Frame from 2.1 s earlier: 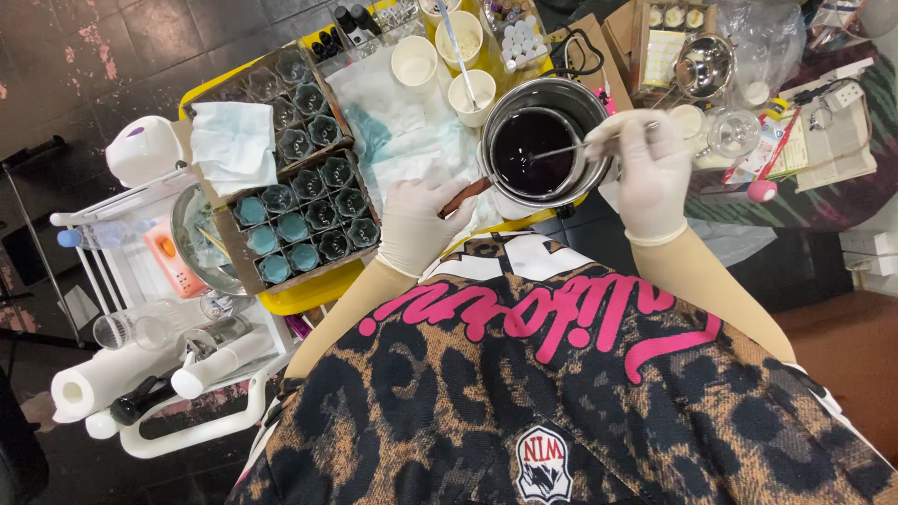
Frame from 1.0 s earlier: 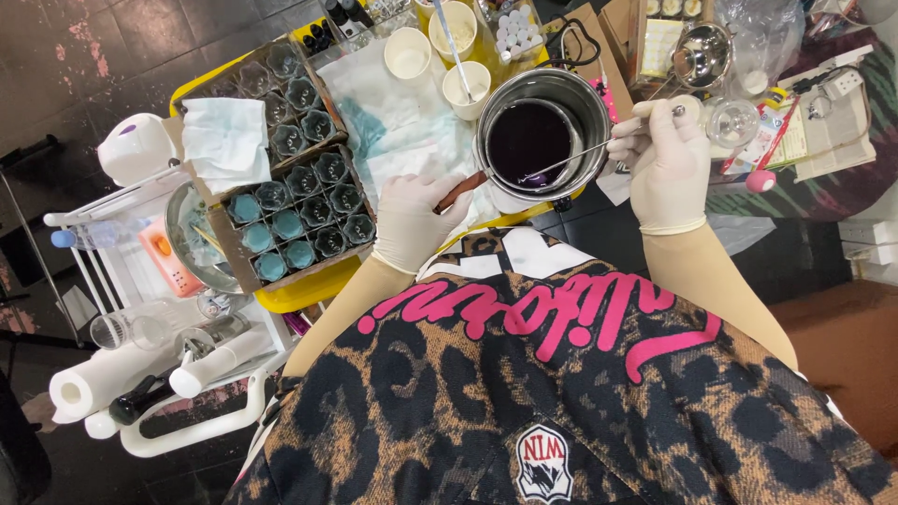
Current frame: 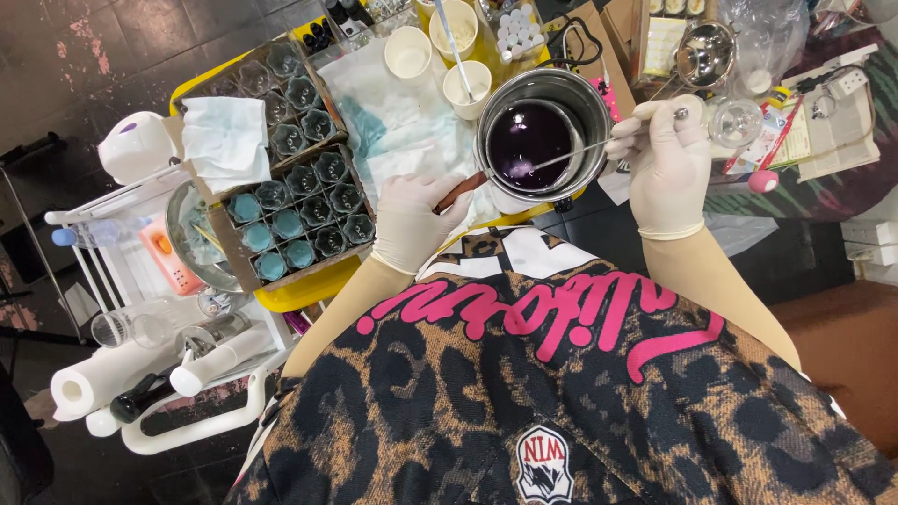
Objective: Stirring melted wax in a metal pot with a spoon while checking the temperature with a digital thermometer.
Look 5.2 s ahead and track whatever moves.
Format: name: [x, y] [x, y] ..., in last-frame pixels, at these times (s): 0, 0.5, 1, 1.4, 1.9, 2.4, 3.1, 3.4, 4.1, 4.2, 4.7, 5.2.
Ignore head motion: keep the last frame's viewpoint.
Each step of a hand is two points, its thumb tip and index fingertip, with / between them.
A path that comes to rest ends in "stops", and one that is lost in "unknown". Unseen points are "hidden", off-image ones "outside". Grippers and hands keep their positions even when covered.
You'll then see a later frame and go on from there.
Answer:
long thin metal stirring spoon: [598, 144] [595, 148] [603, 139] [585, 130] [594, 162] [601, 151] [599, 154] [564, 172] [568, 172] [555, 165] [604, 155] [578, 127]
right hand: [671, 106]/[646, 114] [643, 120]/[623, 126] [644, 121]/[623, 126] [631, 124]/[614, 124] [612, 146]/[597, 151] [615, 140]/[600, 145] [611, 145]/[600, 149] [576, 169]/[563, 174] [582, 162]/[569, 169] [573, 163]/[558, 167] [619, 141]/[606, 145] [599, 129]/[587, 128]

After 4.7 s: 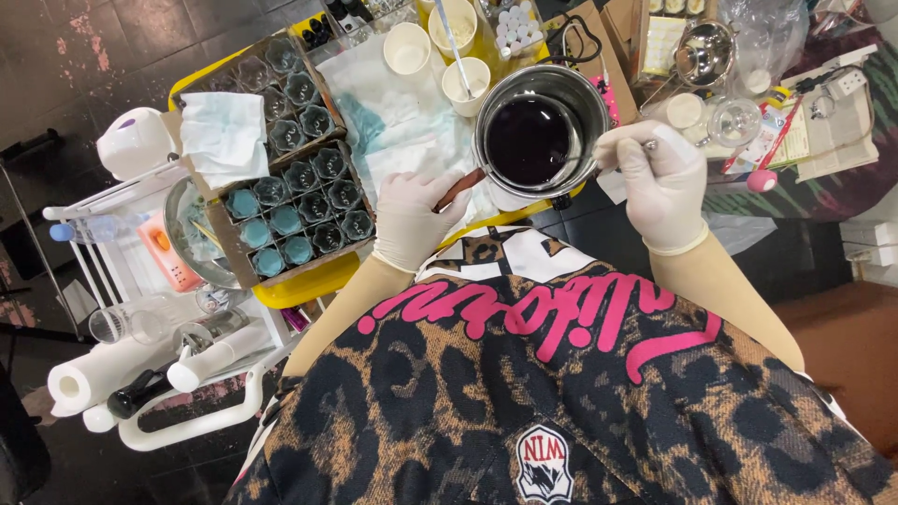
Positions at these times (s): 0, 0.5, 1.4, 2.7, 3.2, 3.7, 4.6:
long thin metal stirring spoon: [606, 153] [581, 125] [597, 155] [581, 164] [583, 138] [561, 144] [584, 153]
right hand: [621, 140]/[608, 144] [601, 127]/[589, 126] [611, 144]/[597, 148] [592, 154]/[579, 155] [593, 133]/[584, 135] [570, 155]/[560, 155] [605, 142]/[592, 146]

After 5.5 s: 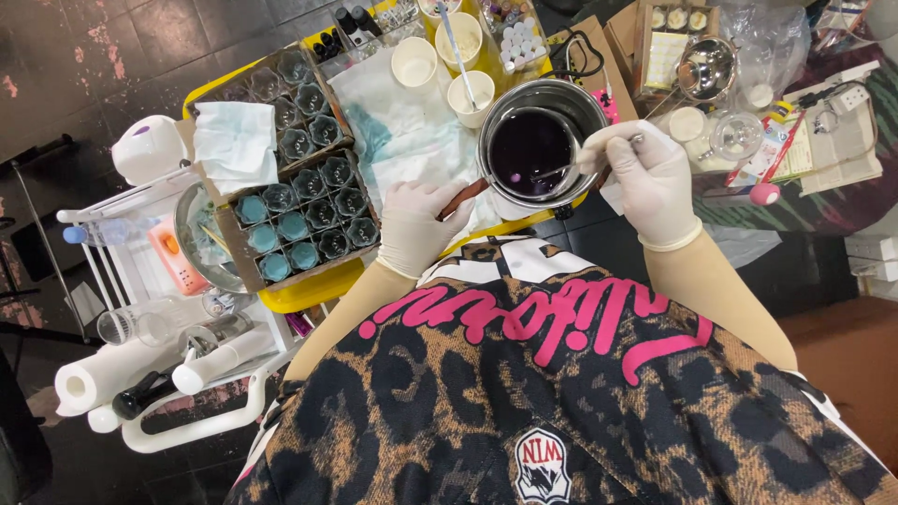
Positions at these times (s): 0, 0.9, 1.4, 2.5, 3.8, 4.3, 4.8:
long thin metal stirring spoon: [584, 160] [600, 154] [613, 138] [599, 139] [597, 149] [596, 128] [560, 171]
right hand: [611, 140]/[595, 145] [650, 127]/[632, 124] [653, 134]/[633, 134] [641, 127]/[625, 122] [638, 129]/[621, 126] [651, 121]/[636, 117] [581, 167]/[566, 168]

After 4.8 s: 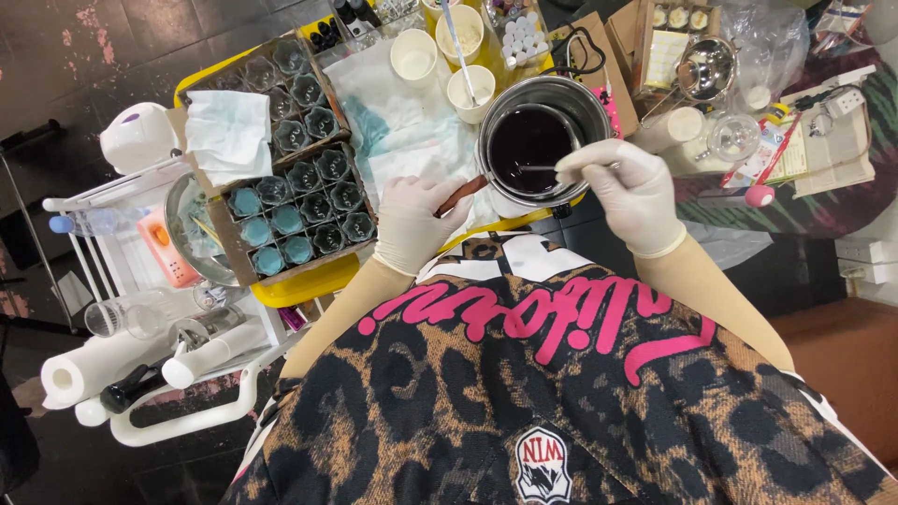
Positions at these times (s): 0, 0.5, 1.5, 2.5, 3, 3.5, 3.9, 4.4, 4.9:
long thin metal stirring spoon: [564, 168] [580, 169] [568, 143] [578, 182] [598, 162] [575, 152] [561, 191] [591, 180] [606, 160]
right hand: [585, 165]/[570, 166] [591, 160]/[580, 157] [587, 147]/[579, 143] [579, 186]/[568, 180] [609, 158]/[596, 149] [583, 154]/[574, 147] [557, 186]/[549, 179] [591, 174]/[579, 163] [611, 151]/[600, 142]

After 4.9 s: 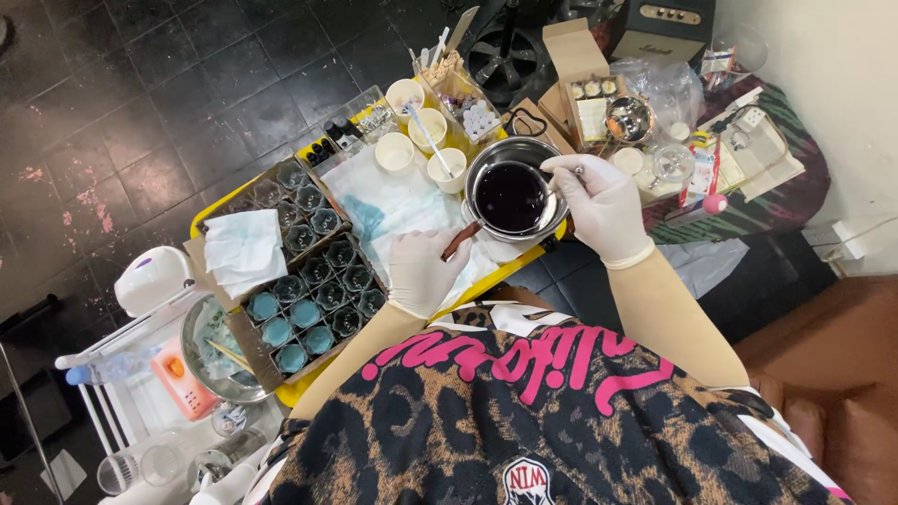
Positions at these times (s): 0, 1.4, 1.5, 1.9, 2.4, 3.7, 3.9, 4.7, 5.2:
long thin metal stirring spoon: [556, 182] [539, 198] [525, 206] [536, 185] [511, 200] [497, 178] [515, 154] [513, 173] [522, 171]
left hand: [466, 242]/[463, 237] [454, 247]/[454, 236] [455, 247]/[456, 235] [451, 250]/[451, 239] [453, 248]/[450, 239] [440, 252]/[432, 243] [439, 250]/[429, 244] stops
right hand: [557, 174]/[547, 170] [538, 189]/[526, 186] [531, 202]/[518, 201] [543, 183]/[533, 179] [520, 201]/[510, 200] [512, 175]/[500, 180] [537, 134]/[525, 141] [548, 130]/[532, 134] [542, 144]/[529, 147]

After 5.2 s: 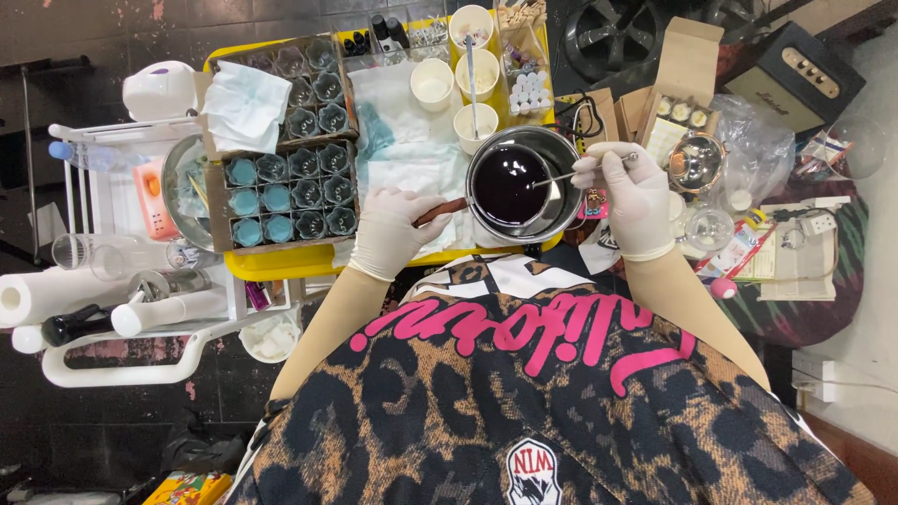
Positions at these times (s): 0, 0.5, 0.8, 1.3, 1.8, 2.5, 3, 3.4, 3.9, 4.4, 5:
long thin metal stirring spoon: [575, 174] [571, 183] [576, 165] [565, 183] [577, 165] [569, 190] [577, 169] [576, 182] [580, 173] [589, 171] [596, 156]
right hand: [609, 155]/[594, 152] [628, 157]/[610, 153] [619, 155]/[605, 151] [600, 166]/[583, 161] [624, 157]/[608, 150] [621, 161]/[603, 154] [632, 159]/[616, 152] [606, 166]/[592, 158] [645, 158]/[635, 142] [653, 155]/[647, 136] [660, 133]/[647, 122]

